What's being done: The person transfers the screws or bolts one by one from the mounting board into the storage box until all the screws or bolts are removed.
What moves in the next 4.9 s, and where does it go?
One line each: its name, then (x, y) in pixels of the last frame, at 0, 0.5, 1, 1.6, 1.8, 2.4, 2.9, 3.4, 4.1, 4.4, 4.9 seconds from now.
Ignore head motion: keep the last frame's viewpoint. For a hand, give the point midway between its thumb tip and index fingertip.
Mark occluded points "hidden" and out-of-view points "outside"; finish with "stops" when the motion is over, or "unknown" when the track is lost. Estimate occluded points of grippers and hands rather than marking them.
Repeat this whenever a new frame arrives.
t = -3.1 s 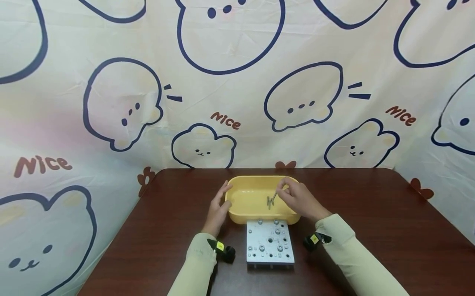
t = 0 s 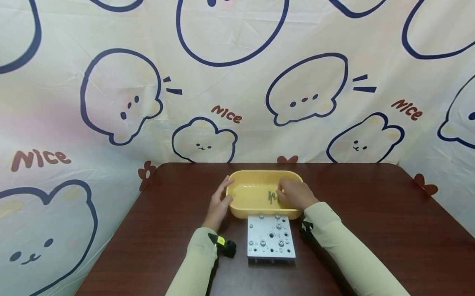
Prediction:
right hand: (274, 193) (275, 192) (275, 193) (274, 192) (275, 192) (273, 184) (270, 188) (262, 201) (247, 229) (247, 237) (247, 245)

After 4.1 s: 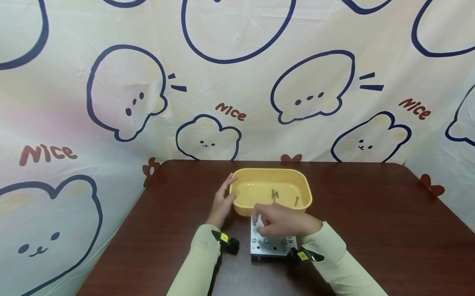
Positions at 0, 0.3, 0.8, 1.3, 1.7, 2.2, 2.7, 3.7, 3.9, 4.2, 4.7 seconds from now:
small silver screw: (255, 240) (255, 240) (255, 240) (253, 240) (254, 240) (254, 239) (253, 238) (252, 237) (252, 236) (254, 231) (256, 217)
right hand: (251, 227) (251, 235) (250, 242) (250, 242) (250, 242) (250, 242) (251, 240) (247, 235) (246, 233) (248, 226) (251, 212)

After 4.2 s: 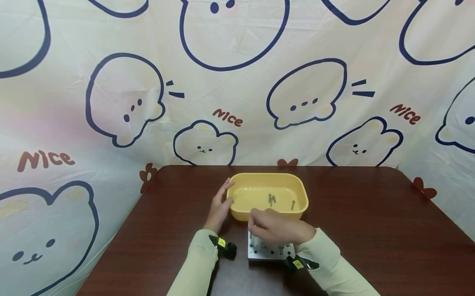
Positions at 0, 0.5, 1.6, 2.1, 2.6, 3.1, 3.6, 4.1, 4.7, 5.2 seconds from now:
small silver screw: (251, 234) (253, 220) (276, 199) (280, 199) (281, 201) (281, 204) stops
right hand: (245, 229) (248, 216) (274, 194) (279, 194) (280, 196) (278, 199) stops

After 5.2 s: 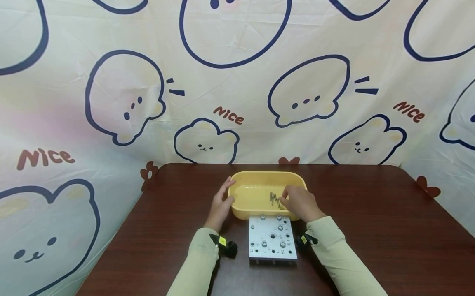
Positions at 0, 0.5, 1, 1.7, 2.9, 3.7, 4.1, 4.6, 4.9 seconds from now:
right hand: (278, 200) (278, 200) (277, 199) (272, 192) (252, 219) (247, 228) stops

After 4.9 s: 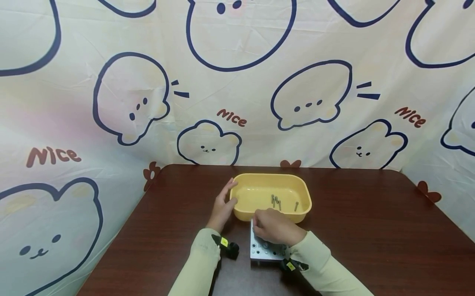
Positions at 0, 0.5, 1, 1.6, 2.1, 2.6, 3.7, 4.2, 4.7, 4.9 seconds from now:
small silver screw: (255, 228) (254, 227) (254, 227) (254, 226) (254, 226) (254, 225) (254, 223) (260, 211) (269, 203) (273, 203)
right hand: (250, 227) (250, 227) (250, 226) (250, 226) (252, 228) (250, 227) (250, 214) (258, 204) (268, 199) (270, 196)

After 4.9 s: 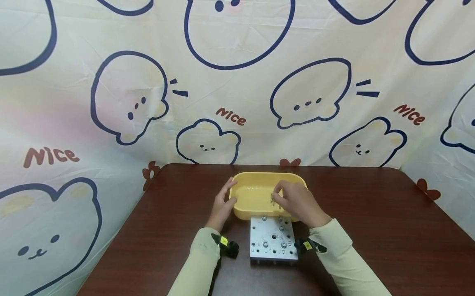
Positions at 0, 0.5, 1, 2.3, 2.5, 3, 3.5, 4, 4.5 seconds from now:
small silver screw: (272, 201) (275, 201) (279, 200) (283, 204) stops
right hand: (269, 195) (272, 194) (278, 193) (279, 199) stops

